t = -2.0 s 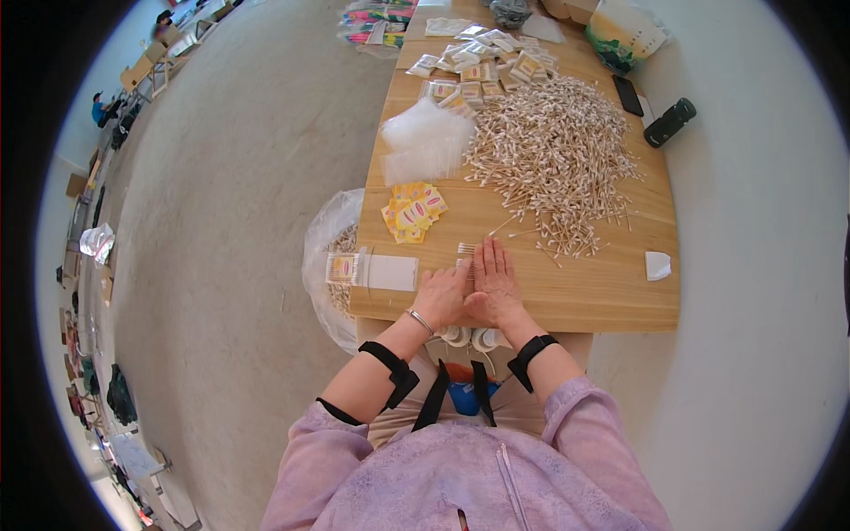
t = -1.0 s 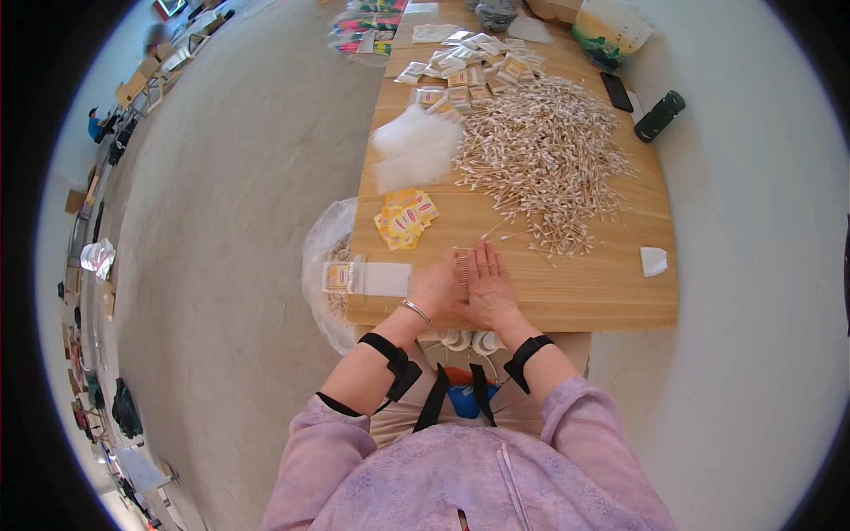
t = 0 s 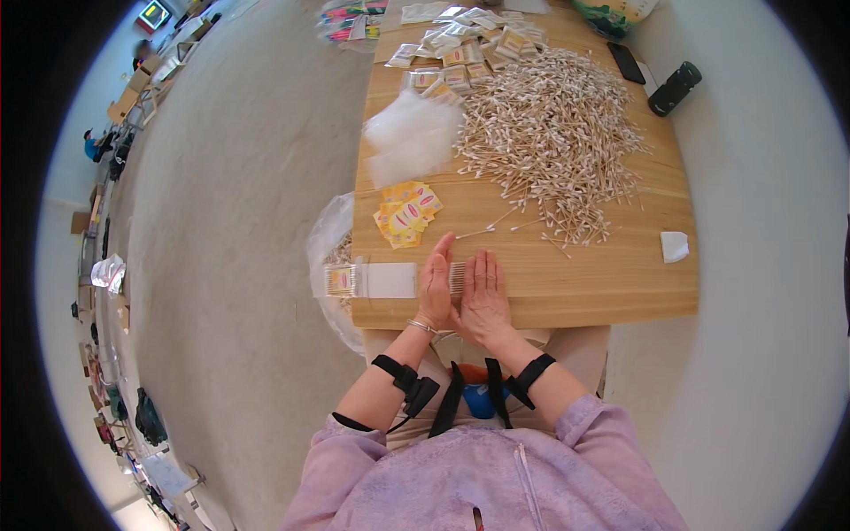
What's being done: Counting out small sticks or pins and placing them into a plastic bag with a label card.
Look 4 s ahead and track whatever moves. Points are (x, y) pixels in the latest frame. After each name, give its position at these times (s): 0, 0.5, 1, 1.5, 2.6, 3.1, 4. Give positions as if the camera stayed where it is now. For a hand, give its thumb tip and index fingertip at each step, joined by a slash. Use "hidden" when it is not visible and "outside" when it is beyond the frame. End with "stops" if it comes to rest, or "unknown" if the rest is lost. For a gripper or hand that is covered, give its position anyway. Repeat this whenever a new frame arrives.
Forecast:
bunch of cotton swabs: (460, 280) (410, 276) (397, 280) (389, 280) (374, 281) (371, 277) (361, 281)
left hand: (435, 252)/(447, 234) (382, 256)/(397, 238) (372, 262)/(386, 243) (369, 267)/(379, 247) (342, 264)/(355, 255) (336, 262)/(350, 254) unknown
right hand: (447, 306)/(472, 258) (405, 299)/(425, 255) (392, 304)/(409, 260) (383, 307)/(401, 261) (370, 315)/(384, 264) (363, 299)/(380, 254) (380, 260)/(385, 233)

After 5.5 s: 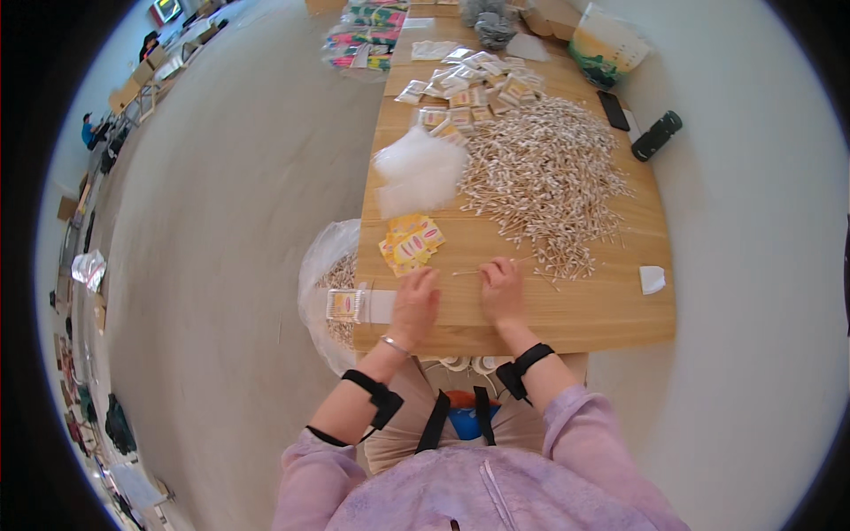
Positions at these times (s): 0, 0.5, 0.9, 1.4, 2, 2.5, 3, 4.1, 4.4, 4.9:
bunch of cotton swabs: hidden hidden (492, 270) (502, 282) (497, 289) (498, 287) (497, 291) (493, 293) (492, 302) (489, 301)
left hand: (435, 293)/(436, 274) (484, 300)/(485, 296) (483, 300)/(486, 291) (488, 266)/(486, 259) (480, 301)/(481, 295) (483, 265)/(484, 259) (483, 287)/(486, 279) (479, 298)/(479, 292) (482, 308)/(484, 302) (485, 307)/(480, 279)
right hand: (484, 274)/(483, 266) (550, 273)/(556, 260) (492, 286)/(487, 275) (514, 286)/(523, 266) (521, 282)/(523, 279) (517, 286)/(519, 283) (507, 285)/(507, 279) (530, 296)/(532, 293) (529, 274)/(530, 271) (507, 241)/(523, 239)

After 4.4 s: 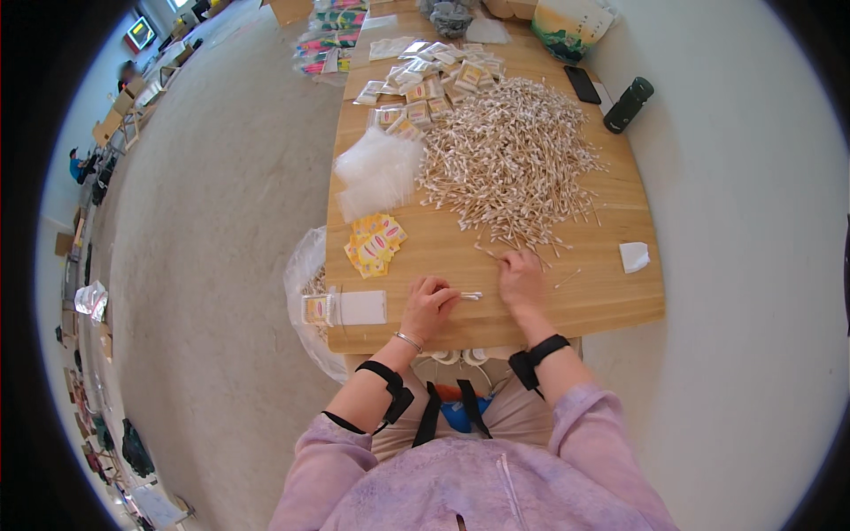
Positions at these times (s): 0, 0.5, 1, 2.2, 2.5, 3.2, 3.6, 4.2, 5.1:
bunch of cotton swabs: (464, 295) (459, 294) (458, 285) (447, 287) (447, 282) (457, 284) (451, 286) (452, 293) (453, 293)
left hand: (455, 301)/(455, 295) (457, 300)/(448, 272) (455, 298)/(445, 270) (418, 281)/(418, 261) (420, 281)/(420, 261) (414, 274)/(413, 257) (429, 274)/(430, 257) stops
right hand: (501, 262)/(502, 259) (474, 231)/(492, 227) (474, 266)/(471, 263) (445, 303)/(461, 265) (439, 309)/(455, 264) (460, 288)/(479, 251) (466, 280)/(473, 257) (476, 267)/(483, 254) (481, 262)/(480, 257)

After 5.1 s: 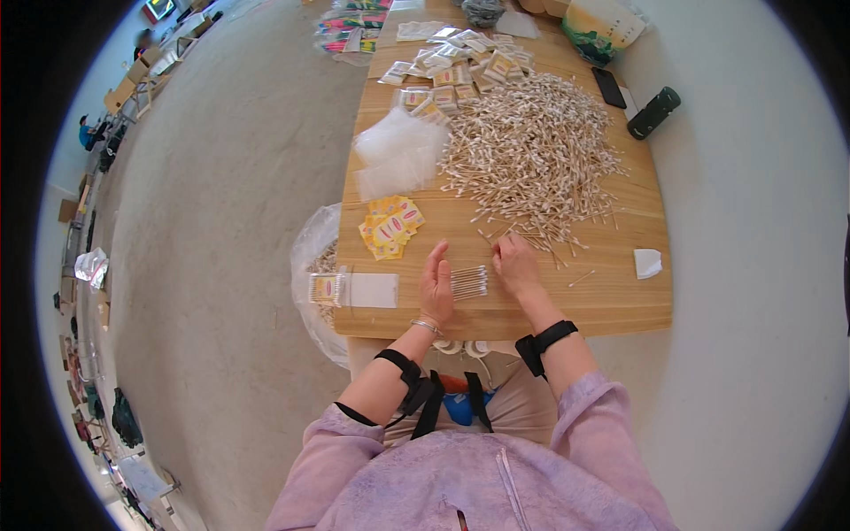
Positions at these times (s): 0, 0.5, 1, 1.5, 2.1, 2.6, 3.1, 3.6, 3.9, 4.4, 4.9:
left hand: (444, 260)/(445, 242) (434, 256)/(440, 240) (443, 270)/(447, 253) (424, 263)/(433, 246) (431, 261)/(440, 245) (427, 261)/(440, 246) (426, 259)/(441, 244) (426, 260)/(440, 245) (430, 259)/(441, 245) (458, 329)/(454, 296) (465, 328)/(454, 292)
right hand: (498, 253)/(498, 248) (479, 265)/(473, 264) (480, 266)/(475, 251) (489, 263)/(485, 247) (470, 266)/(463, 256) (456, 281)/(464, 255) (460, 284)/(478, 253) (467, 275)/(480, 245) (447, 306)/(467, 265) stops

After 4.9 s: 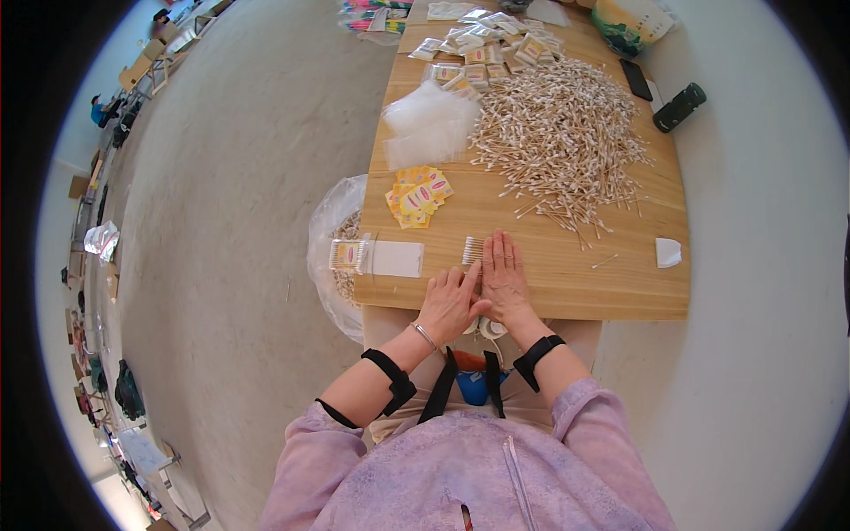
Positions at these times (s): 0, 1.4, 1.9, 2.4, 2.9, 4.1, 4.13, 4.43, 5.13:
bunch of cotton swabs: (478, 255) (478, 256) (479, 256) (480, 258) (477, 263) (411, 257) (411, 258) (410, 260) (399, 260)
left hand: (487, 304)/(478, 266) (491, 291)/(476, 252) (487, 282)/(473, 247) (473, 280)/(469, 244) (464, 257)/(461, 237) (385, 237)/(399, 222) (385, 236)/(399, 222) (385, 237)/(401, 223) (372, 243)/(386, 227)
right hand: (470, 283)/(491, 238) (476, 283)/(490, 239) (473, 282)/(491, 239) (466, 287)/(490, 239) (464, 295)/(488, 249) (404, 279)/(424, 240) (405, 279)/(424, 240) (404, 282)/(424, 242) (392, 291)/(410, 249)

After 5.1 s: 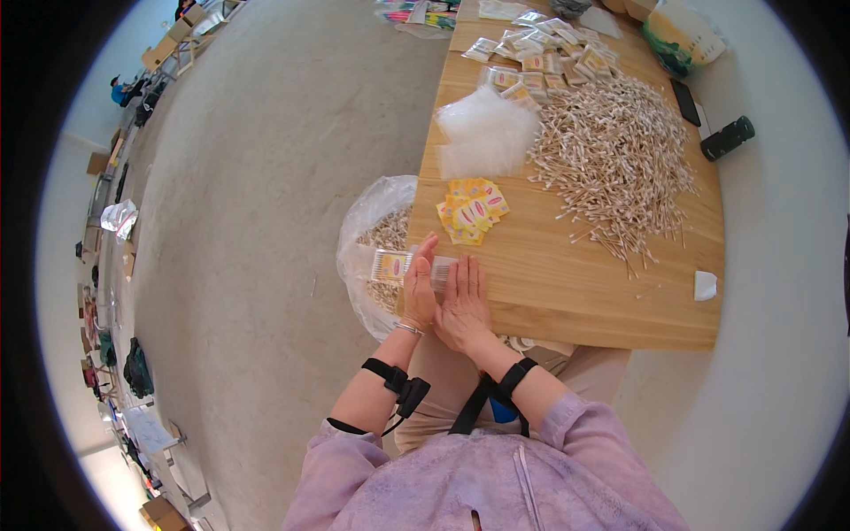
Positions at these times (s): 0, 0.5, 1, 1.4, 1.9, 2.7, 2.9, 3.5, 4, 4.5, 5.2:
bunch of cotton swabs: (445, 273) (446, 273) (446, 271) (444, 268) (447, 274) (442, 273) (443, 274) (440, 272) (432, 273) (414, 268) (404, 266)
left hand: (420, 256)/(433, 238) (429, 274)/(435, 246) (433, 268)/(436, 244) (419, 250)/(428, 234) (416, 252)/(429, 236) (418, 253)/(431, 238) (420, 254)/(433, 240) (404, 254)/(394, 230) (386, 249)/(399, 244) stops
right hand: (435, 304)/(457, 262) (436, 310)/(455, 265) (438, 298)/(456, 257) (435, 290)/(458, 251) (459, 267)/(466, 242) (437, 303)/(457, 259) (435, 302)/(456, 257) (436, 303)/(458, 257) (426, 304)/(448, 258) (405, 300)/(426, 255) (416, 261)/(426, 231)

